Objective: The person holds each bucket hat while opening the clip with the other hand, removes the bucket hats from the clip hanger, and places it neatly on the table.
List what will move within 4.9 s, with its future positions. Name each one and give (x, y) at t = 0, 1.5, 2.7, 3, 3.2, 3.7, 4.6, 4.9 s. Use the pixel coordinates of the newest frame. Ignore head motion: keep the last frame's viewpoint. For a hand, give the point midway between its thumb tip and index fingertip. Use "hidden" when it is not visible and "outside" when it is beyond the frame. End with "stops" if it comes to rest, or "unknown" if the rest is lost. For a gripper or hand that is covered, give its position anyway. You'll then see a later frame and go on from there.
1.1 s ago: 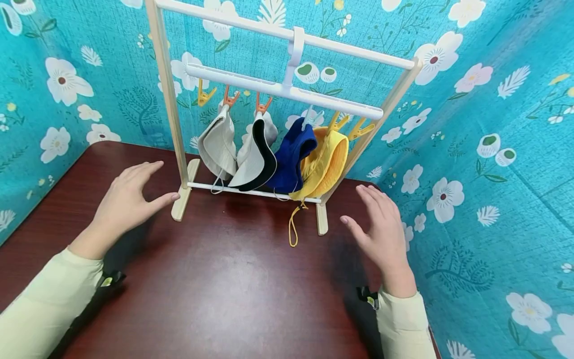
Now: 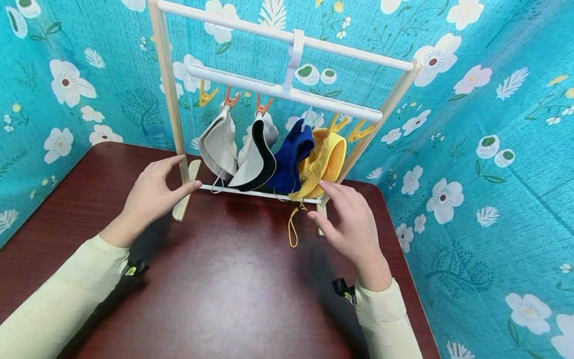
left hand: (195, 169) (212, 150) (218, 141) (219, 132) (221, 124) (226, 107) (235, 90) (237, 86)
right hand: (319, 198) (270, 186) (237, 172) (238, 169) (237, 169) (230, 169) (228, 168) (226, 166)

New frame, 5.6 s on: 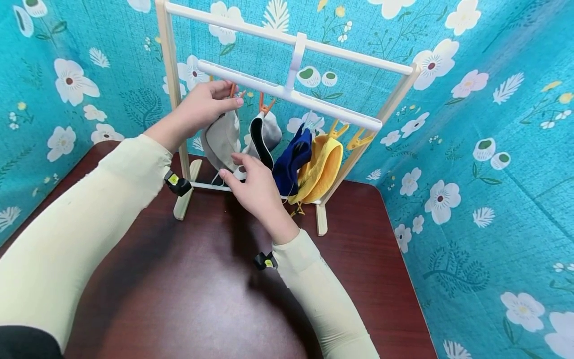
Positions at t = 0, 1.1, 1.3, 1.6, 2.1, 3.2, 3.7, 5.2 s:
beige bucket hat: (222, 143) (222, 143) (222, 143) (224, 146) (225, 146) (230, 145) (229, 142) (233, 146)
left hand: (244, 89) (253, 96) (252, 97) (252, 96) (255, 99) stops
right hand: (230, 162) (228, 161) (228, 160) (228, 158) (229, 156) (233, 158) (236, 159) (245, 164)

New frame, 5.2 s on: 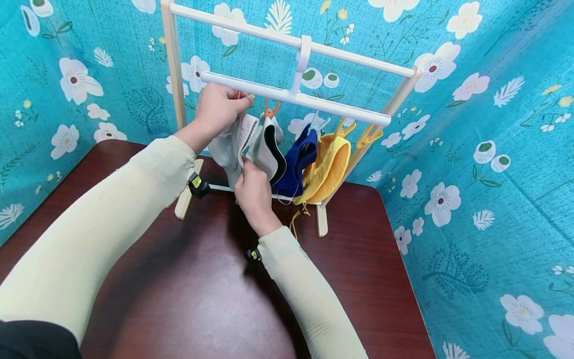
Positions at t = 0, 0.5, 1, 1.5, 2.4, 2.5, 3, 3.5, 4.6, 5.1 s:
white clip hanger with colored clips: (295, 97) (296, 97) (294, 96) (293, 96) (293, 96) (292, 95) (290, 94) (284, 92) stops
left hand: (255, 103) (254, 103) (254, 101) (255, 99) (257, 101) (257, 99) (255, 96) (248, 96) (219, 110) (203, 130)
right hand: (247, 164) (249, 170) (249, 172) (251, 171) (254, 172) stops

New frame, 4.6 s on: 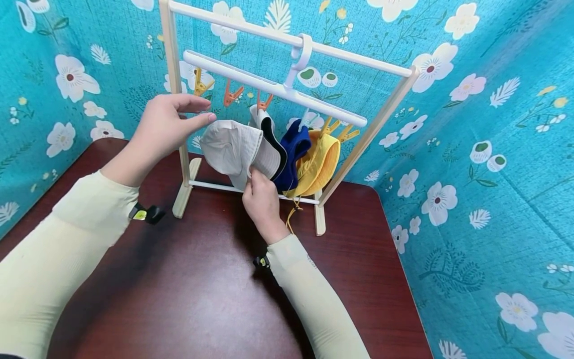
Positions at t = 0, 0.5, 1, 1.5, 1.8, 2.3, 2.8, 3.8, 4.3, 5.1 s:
beige bucket hat: (231, 149) (231, 149) (227, 150) (221, 153) (217, 154) (211, 159) (201, 169) (187, 199) (185, 207) (185, 218)
left hand: (218, 109) (202, 128) (181, 153) (177, 168) (175, 171) (173, 173) (153, 164) (153, 166) (153, 167) (159, 171)
right hand: (254, 175) (254, 176) (252, 175) (250, 179) (247, 179) (244, 182) (236, 186) (218, 201) (215, 208) (216, 216)

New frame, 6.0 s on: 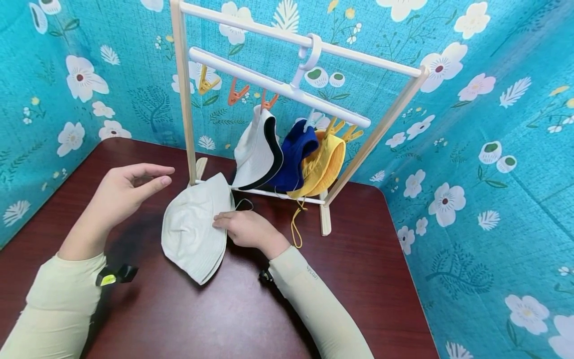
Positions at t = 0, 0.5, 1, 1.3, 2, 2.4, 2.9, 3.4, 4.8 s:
left hand: (174, 175) (175, 175) (174, 176) (175, 176) (181, 179) (185, 181) (190, 184) (200, 187) (248, 128)
right hand: (224, 226) (224, 230) (225, 233) (227, 235) (239, 227) (246, 222) (254, 217) (264, 210) (270, 202)

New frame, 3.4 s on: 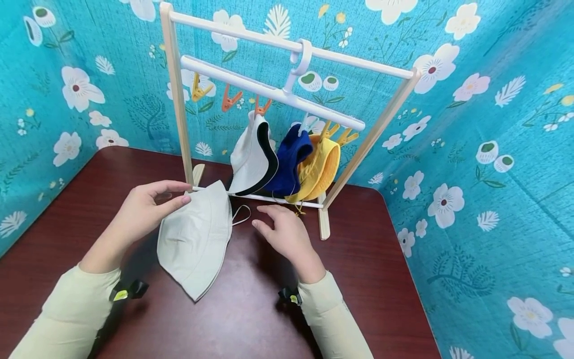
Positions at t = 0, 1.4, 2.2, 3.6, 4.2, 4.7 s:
left hand: (194, 193) (241, 133) (257, 115) (270, 95) (277, 101) (281, 104)
right hand: (260, 215) (266, 207) (268, 197) (269, 182) (270, 178) (269, 176)

